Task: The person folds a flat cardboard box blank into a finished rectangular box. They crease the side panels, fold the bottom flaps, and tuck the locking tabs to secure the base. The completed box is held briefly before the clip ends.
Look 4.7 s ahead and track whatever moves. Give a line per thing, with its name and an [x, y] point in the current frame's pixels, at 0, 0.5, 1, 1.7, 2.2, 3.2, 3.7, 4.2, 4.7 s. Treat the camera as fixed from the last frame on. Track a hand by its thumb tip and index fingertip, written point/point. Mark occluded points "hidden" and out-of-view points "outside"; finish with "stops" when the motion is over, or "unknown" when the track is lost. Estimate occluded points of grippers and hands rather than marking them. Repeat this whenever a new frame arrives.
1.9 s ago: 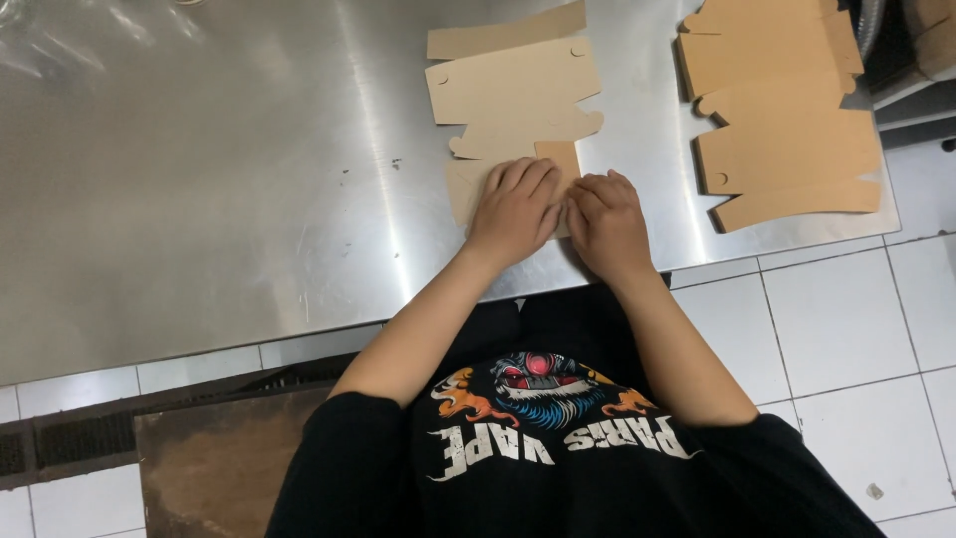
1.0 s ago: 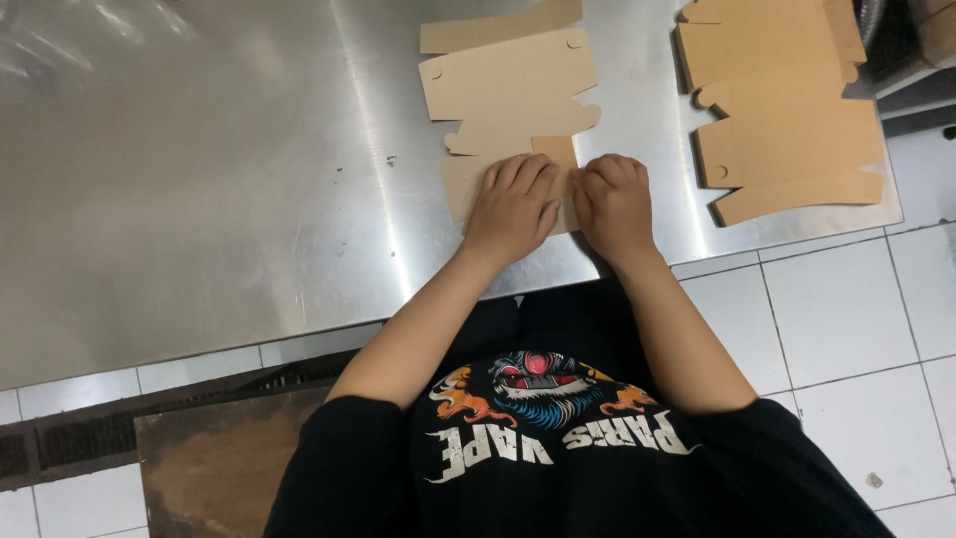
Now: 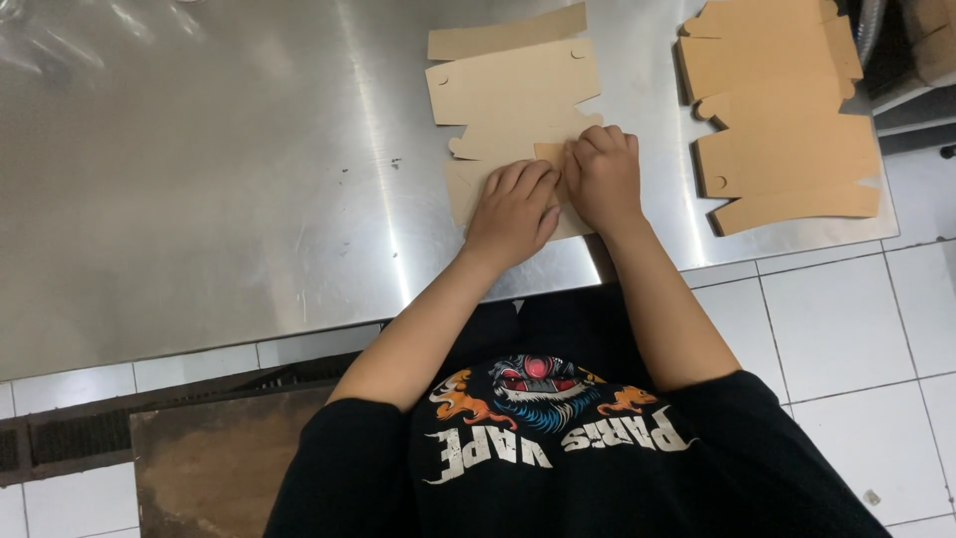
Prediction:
brown cardboard box blank: [518, 126] [517, 127] [518, 126] [519, 125] [517, 128] [518, 126] [525, 120] [532, 117] [535, 113]
left hand: [558, 210]/[556, 178] [557, 210]/[556, 178] [557, 209]/[557, 179] [508, 220]/[501, 180] [431, 244]/[427, 223] [505, 223]/[503, 200] [511, 233]/[501, 178] [514, 226]/[481, 135] [517, 218]/[487, 125]
right hand: [571, 149]/[574, 159] [579, 170]/[582, 182] [582, 196]/[585, 201] [562, 161]/[575, 138] [455, 247]/[483, 210] [498, 250]/[508, 237] [517, 210]/[532, 181] [516, 208]/[517, 201] [517, 202]/[519, 196]

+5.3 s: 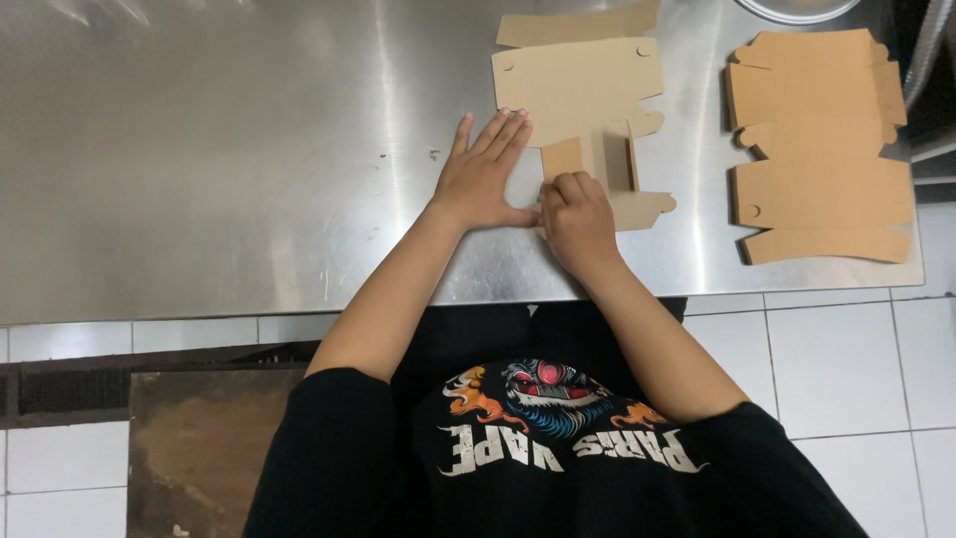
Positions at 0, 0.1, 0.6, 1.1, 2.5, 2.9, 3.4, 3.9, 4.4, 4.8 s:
left hand: [545, 222]/[530, 126] [548, 223]/[529, 127] [544, 221]/[530, 127] [546, 223]/[532, 128] [549, 258]/[553, 178] [561, 242]/[576, 186] [569, 226]/[570, 203] [581, 207]/[591, 179] [570, 194]/[571, 177] [634, 132]/[606, 164]
right hand: [544, 194]/[547, 191] [544, 201]/[548, 196] [542, 187]/[545, 182] [542, 161]/[545, 159] [652, 250]/[688, 176] [639, 232]/[638, 185] [634, 228]/[625, 188] [648, 207]/[638, 160] [666, 186]/[657, 176] [644, 194]/[636, 200]

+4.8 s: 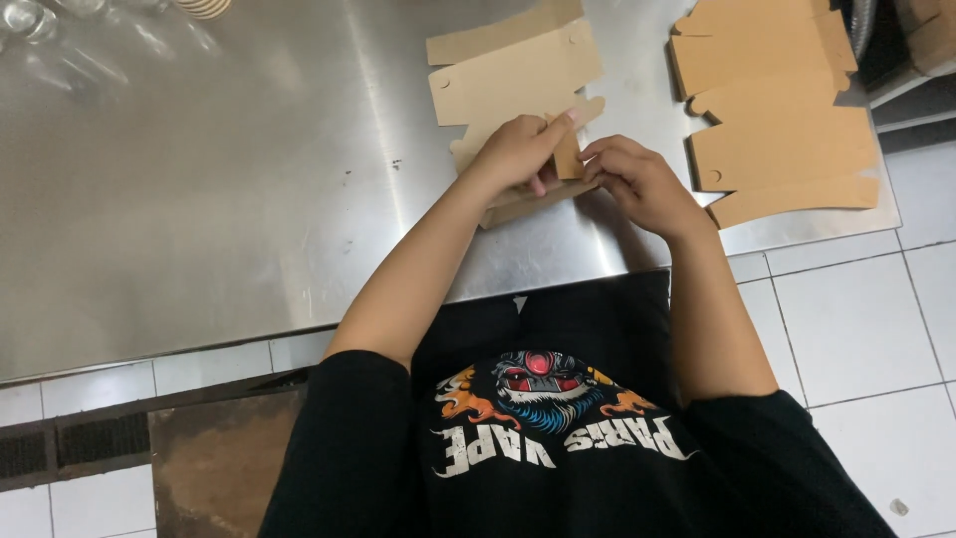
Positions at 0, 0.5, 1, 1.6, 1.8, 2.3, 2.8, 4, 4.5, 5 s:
brown cardboard box blank: [523, 108] [527, 76] [541, 100] [545, 99] [541, 98] [546, 98] [549, 101] [534, 113] [534, 115] [524, 109]
left hand: [573, 115]/[559, 151] [548, 87]/[557, 90] [553, 97]/[568, 91] [554, 102]/[570, 97] [555, 105]/[569, 97] [549, 101]/[567, 76] [552, 94]/[571, 85] [560, 93]/[562, 86] [578, 98]/[558, 80] [562, 88]/[547, 79]
right hand: [596, 174]/[589, 180] [636, 112]/[639, 61] [585, 128]/[598, 100] [607, 108]/[618, 126] [599, 110]/[611, 127] [607, 99]/[606, 105] [605, 100]/[615, 106] [605, 116]/[597, 71] [600, 124]/[591, 75] [564, 158]/[594, 71]

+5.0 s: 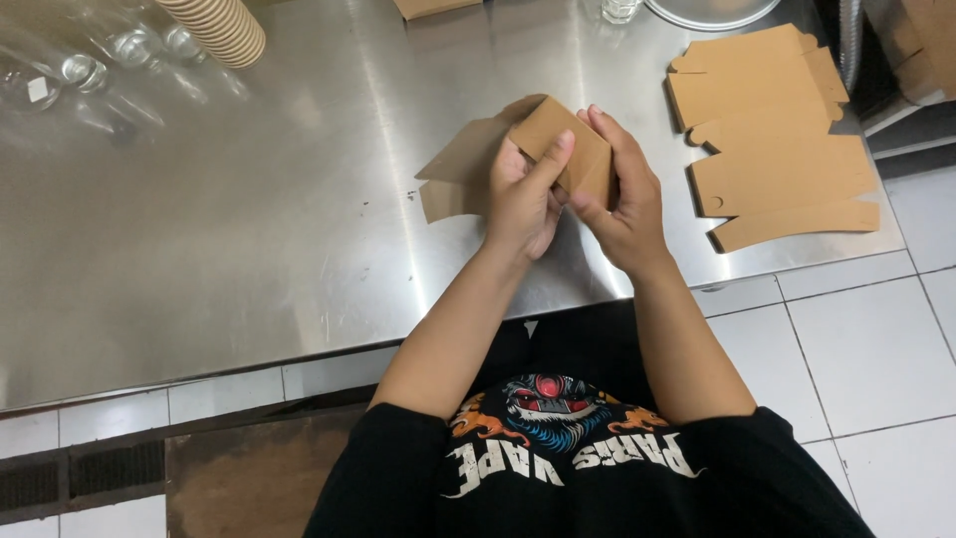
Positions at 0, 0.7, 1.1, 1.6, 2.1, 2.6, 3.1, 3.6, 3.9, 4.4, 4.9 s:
brown cardboard box blank: [532, 149] [500, 183] [488, 193] [493, 188] [495, 189] [486, 182] [497, 180] [500, 178] [494, 178] [511, 156] [511, 150]
left hand: [566, 130]/[552, 122] [565, 241]/[569, 218] [555, 191]/[553, 197] [555, 179]/[556, 189] [554, 175]/[552, 193] [553, 172]/[556, 182] [559, 165]/[562, 178] [587, 177]/[585, 172] [595, 182]/[595, 184] [503, 233]/[501, 239] [505, 201]/[507, 177]
right hand: [569, 192]/[594, 116] [592, 172]/[588, 160] [586, 201]/[573, 164] [588, 168]/[596, 169] [593, 179]/[591, 184] [583, 174]/[585, 158] [595, 167]/[591, 138] [591, 174]/[601, 138] [595, 180]/[591, 161] [622, 189]/[630, 172] [558, 217]/[562, 184]

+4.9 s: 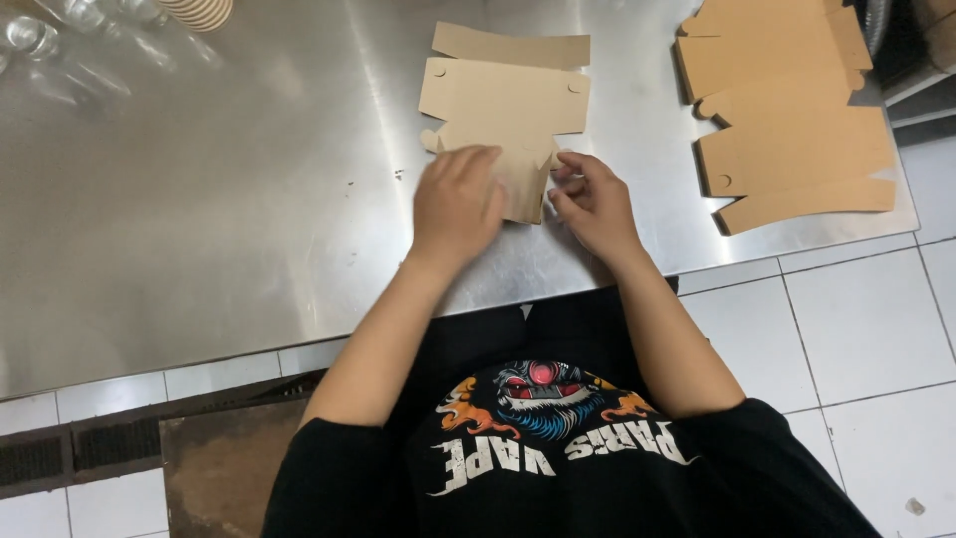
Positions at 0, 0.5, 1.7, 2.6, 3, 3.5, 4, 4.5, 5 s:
brown cardboard box blank: [503, 123] [514, 103] [525, 98] [536, 105] [546, 100] [557, 101] [564, 185] [539, 196] [513, 131]
left hand: [497, 179]/[500, 153] [494, 195]/[506, 183] [497, 142]/[492, 162] [503, 149]/[499, 161] [509, 146]/[510, 154] [528, 155]/[532, 162] [499, 199]/[489, 212] [476, 204]/[462, 223] [495, 133]/[501, 105]
right hand: [554, 195]/[559, 159] [563, 140]/[552, 131] [546, 132]/[527, 146] [540, 144]/[546, 130] [562, 157]/[561, 131] [555, 150]/[538, 170] [560, 193]/[543, 187] [591, 184]/[612, 111] [567, 178]/[551, 168]

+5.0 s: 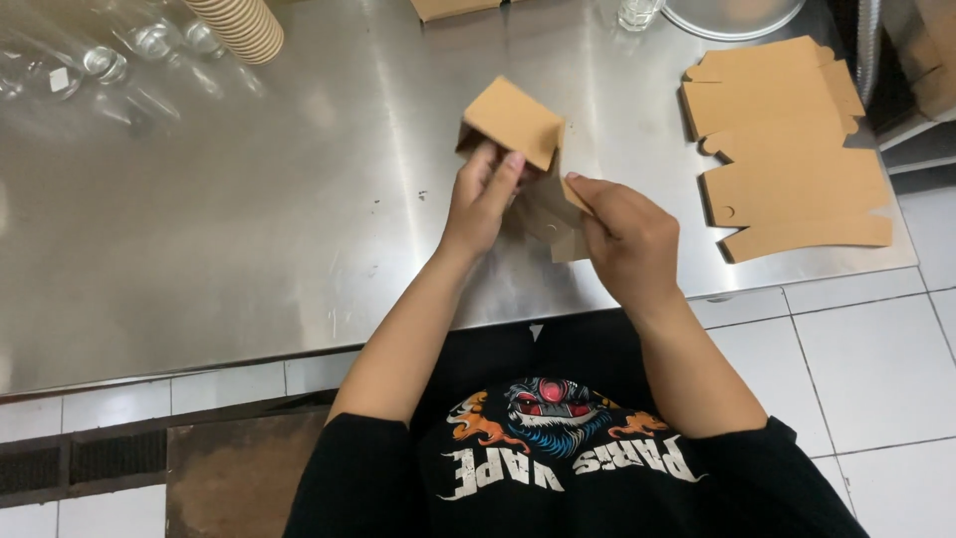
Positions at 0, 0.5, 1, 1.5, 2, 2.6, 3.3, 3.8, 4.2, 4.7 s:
brown cardboard box blank: [533, 157] [523, 208] [531, 199] [533, 195] [540, 190] [543, 182] [518, 193] [510, 177] [535, 158] [514, 184]
left hand: [516, 159]/[522, 136] [517, 159]/[532, 167] [532, 165]/[541, 182] [533, 169]/[537, 174] [537, 163]/[543, 160] [563, 168]/[561, 164] [536, 149]/[534, 163] [498, 138]/[503, 159] [469, 196]/[502, 198] [450, 135]/[468, 124]
right hand: [581, 199]/[568, 188] [552, 206]/[544, 178] [564, 172]/[572, 191] [571, 172]/[573, 179] [576, 172]/[585, 177] [578, 171]/[593, 149] [571, 178]/[579, 140] [519, 242]/[601, 169] [592, 164]/[584, 146] [540, 131]/[527, 116]

